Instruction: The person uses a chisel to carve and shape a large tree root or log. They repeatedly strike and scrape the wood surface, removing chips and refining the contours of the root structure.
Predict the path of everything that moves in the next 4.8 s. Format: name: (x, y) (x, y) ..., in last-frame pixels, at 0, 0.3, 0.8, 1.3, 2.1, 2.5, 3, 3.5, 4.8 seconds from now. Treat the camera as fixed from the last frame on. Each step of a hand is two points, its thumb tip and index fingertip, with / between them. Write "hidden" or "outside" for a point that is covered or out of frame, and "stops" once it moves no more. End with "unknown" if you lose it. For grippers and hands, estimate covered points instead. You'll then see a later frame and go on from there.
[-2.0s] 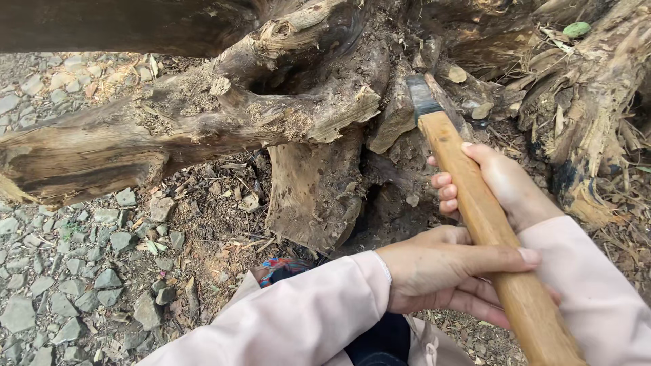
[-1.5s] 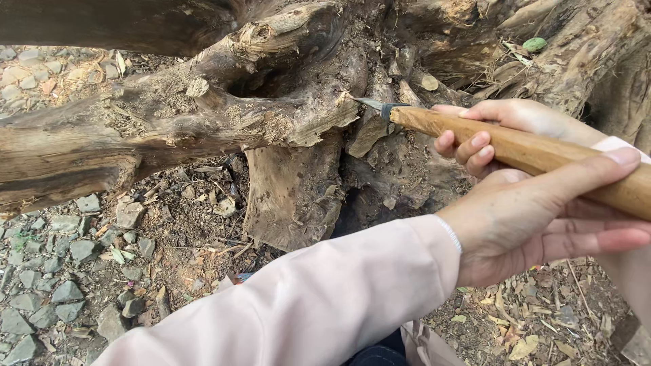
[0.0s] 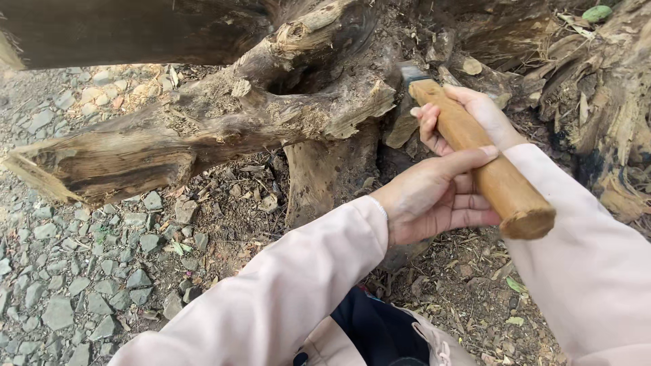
wooden-handled chisel: (468, 140) (347, 153) (297, 112) (286, 97) (307, 84) (278, 81) (258, 40) outside outside
left hand: (486, 154)/(499, 175) (313, 198)/(347, 211) (275, 109)/(288, 130) (259, 91)/(277, 106) (280, 86)/(285, 104) (254, 80)/(257, 105) (232, 50)/(244, 59) outside outside
right hand: (445, 84)/(416, 99) (371, 79)/(346, 98) (314, 77)/(306, 85) (292, 68)/(287, 78) (330, 53)/(321, 66) (301, 50)/(297, 60) (280, 6)/(273, 15) outside outside

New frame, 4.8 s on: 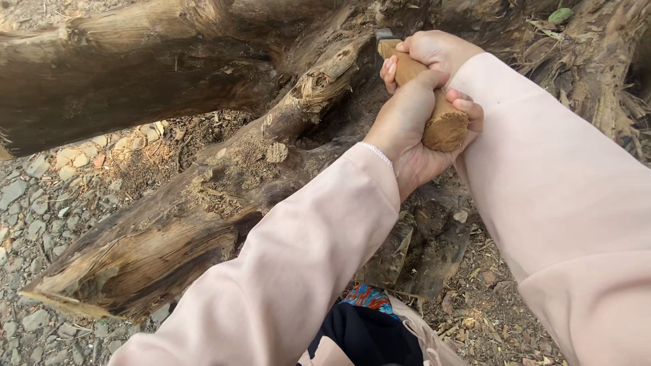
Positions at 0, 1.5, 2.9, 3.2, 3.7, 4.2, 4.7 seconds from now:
wooden-handled chisel: (411, 73) (467, 104) (543, 87) (591, 38) (565, 53) (591, 30) (521, 98)
left hand: (441, 71)/(444, 77) (500, 125)/(478, 144) (595, 87)/(599, 109) (649, 9)/outside (614, 35)/outside outside (551, 100)/(593, 113)
right hand: (389, 41)/(385, 50) (463, 59)/(448, 74) (503, 43)/(484, 61) (529, 4)/(498, 17) (506, 17)/(495, 33) (519, 1)/(504, 22) (482, 55)/(475, 57)

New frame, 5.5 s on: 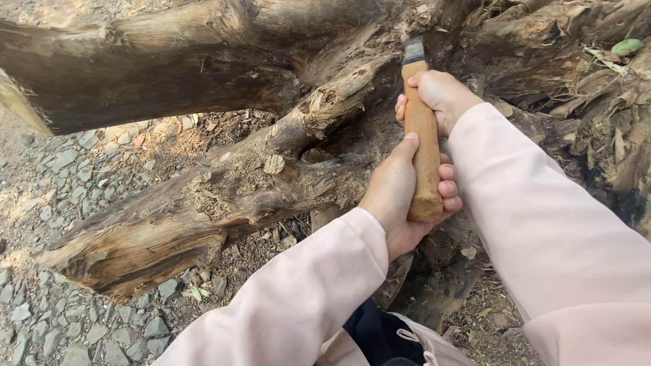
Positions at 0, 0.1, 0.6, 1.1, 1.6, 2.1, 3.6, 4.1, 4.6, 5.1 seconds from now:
wooden-handled chisel: (420, 122) (394, 137) (352, 107) (297, 115) (290, 115) (282, 110) (476, 68) (498, 64) (468, 60) (358, 47)
left hand: (413, 129)/(446, 150) (392, 144)/(421, 159) (333, 102)/(362, 114) (278, 113)/(300, 127) (268, 115)/(282, 132) (262, 131)/(270, 143) (500, 113)/(472, 129) (535, 100)/(527, 121) (483, 116)/(467, 123) (345, 72)/(345, 99)
right hand: (410, 80)/(406, 85) (373, 94)/(369, 93) (343, 69)/(344, 69) (290, 78)/(289, 79) (293, 75)/(293, 70) (291, 68)/(297, 65) (472, 27)/(471, 20) (482, 20)/(484, 23) (466, 16)/(467, 21) (369, 8)/(376, 15)

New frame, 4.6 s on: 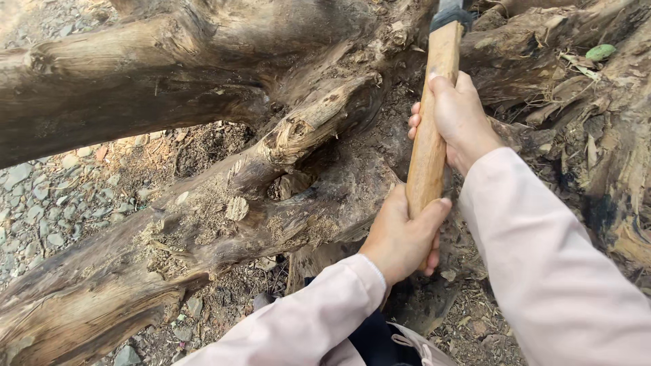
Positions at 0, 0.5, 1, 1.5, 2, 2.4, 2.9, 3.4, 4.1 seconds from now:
wooden-handled chisel: (431, 127) (309, 107) (244, 57) (289, 78) (304, 81) (306, 95) (286, 99) (271, 152) (262, 281)
left hand: (447, 202)/(431, 201) (289, 146)/(292, 172) (200, 73)/(201, 103) (261, 111)/(269, 135) (280, 121)/(283, 143) (292, 125)/(296, 152) (277, 141)/(279, 165) (285, 203)/(289, 213) (329, 317)/(366, 322)
right hand: (429, 74)/(431, 76) (322, 59)/(332, 62) (271, 28)/(287, 36) (307, 47)/(316, 50) (319, 49)/(327, 56) (315, 58)/(328, 63) (288, 66)/(303, 68) (259, 100)/(275, 98) (220, 248)/(231, 262)

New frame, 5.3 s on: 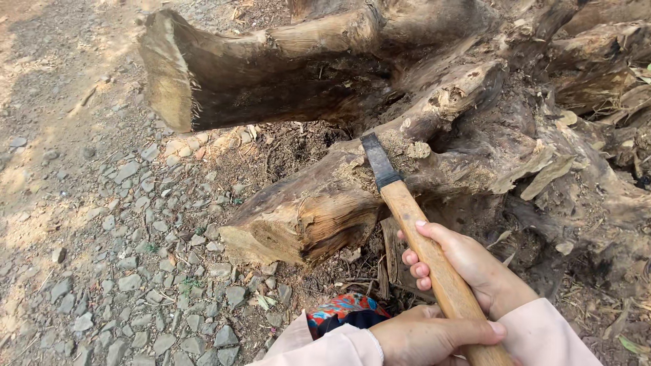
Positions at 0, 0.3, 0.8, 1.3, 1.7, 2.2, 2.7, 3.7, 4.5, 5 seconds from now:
wooden-handled chisel: (435, 262) (455, 269) outside outside outside (549, 359) (555, 359) outside outside outside
left hand: (496, 329)/(500, 336) (524, 333)/(531, 343) outside outside outside outside outside outside outside outside
right hand: (418, 224)/(400, 238) (434, 231)/(416, 245) outside (560, 360)/outside (538, 342)/(521, 360) (536, 334)/(525, 342) (537, 332)/(525, 339) (547, 342)/(534, 350) outside outside

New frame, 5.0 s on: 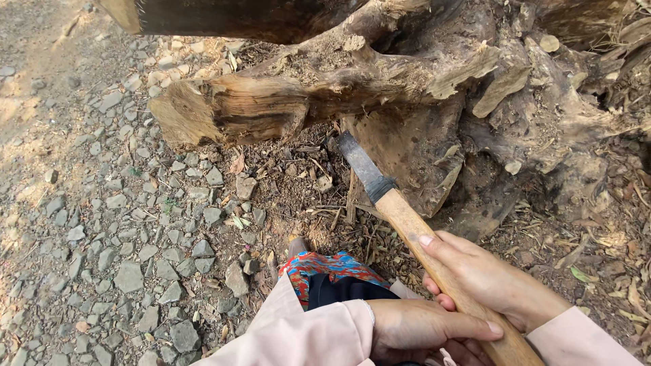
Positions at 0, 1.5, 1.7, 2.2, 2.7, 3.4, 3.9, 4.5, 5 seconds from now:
wooden-handled chisel: (439, 265) (476, 270) (488, 236) (448, 201) (444, 178) (463, 158) (510, 180) (631, 203) (630, 215)
left hand: (491, 331)/(484, 354) (472, 279)/(490, 306) (508, 246)/(510, 260) (471, 222)/(451, 222) (453, 193)/(436, 196) (479, 144)/(480, 157) (527, 181)/(545, 207) outside outside
right hand: (419, 234)/(411, 251) (483, 221)/(464, 231) (492, 189)/(477, 196) (460, 169)/(442, 176) (459, 151)/(442, 153) (473, 153)/(463, 155) (488, 151)/(487, 153) (589, 184)/(583, 162) (609, 201)/(592, 200)

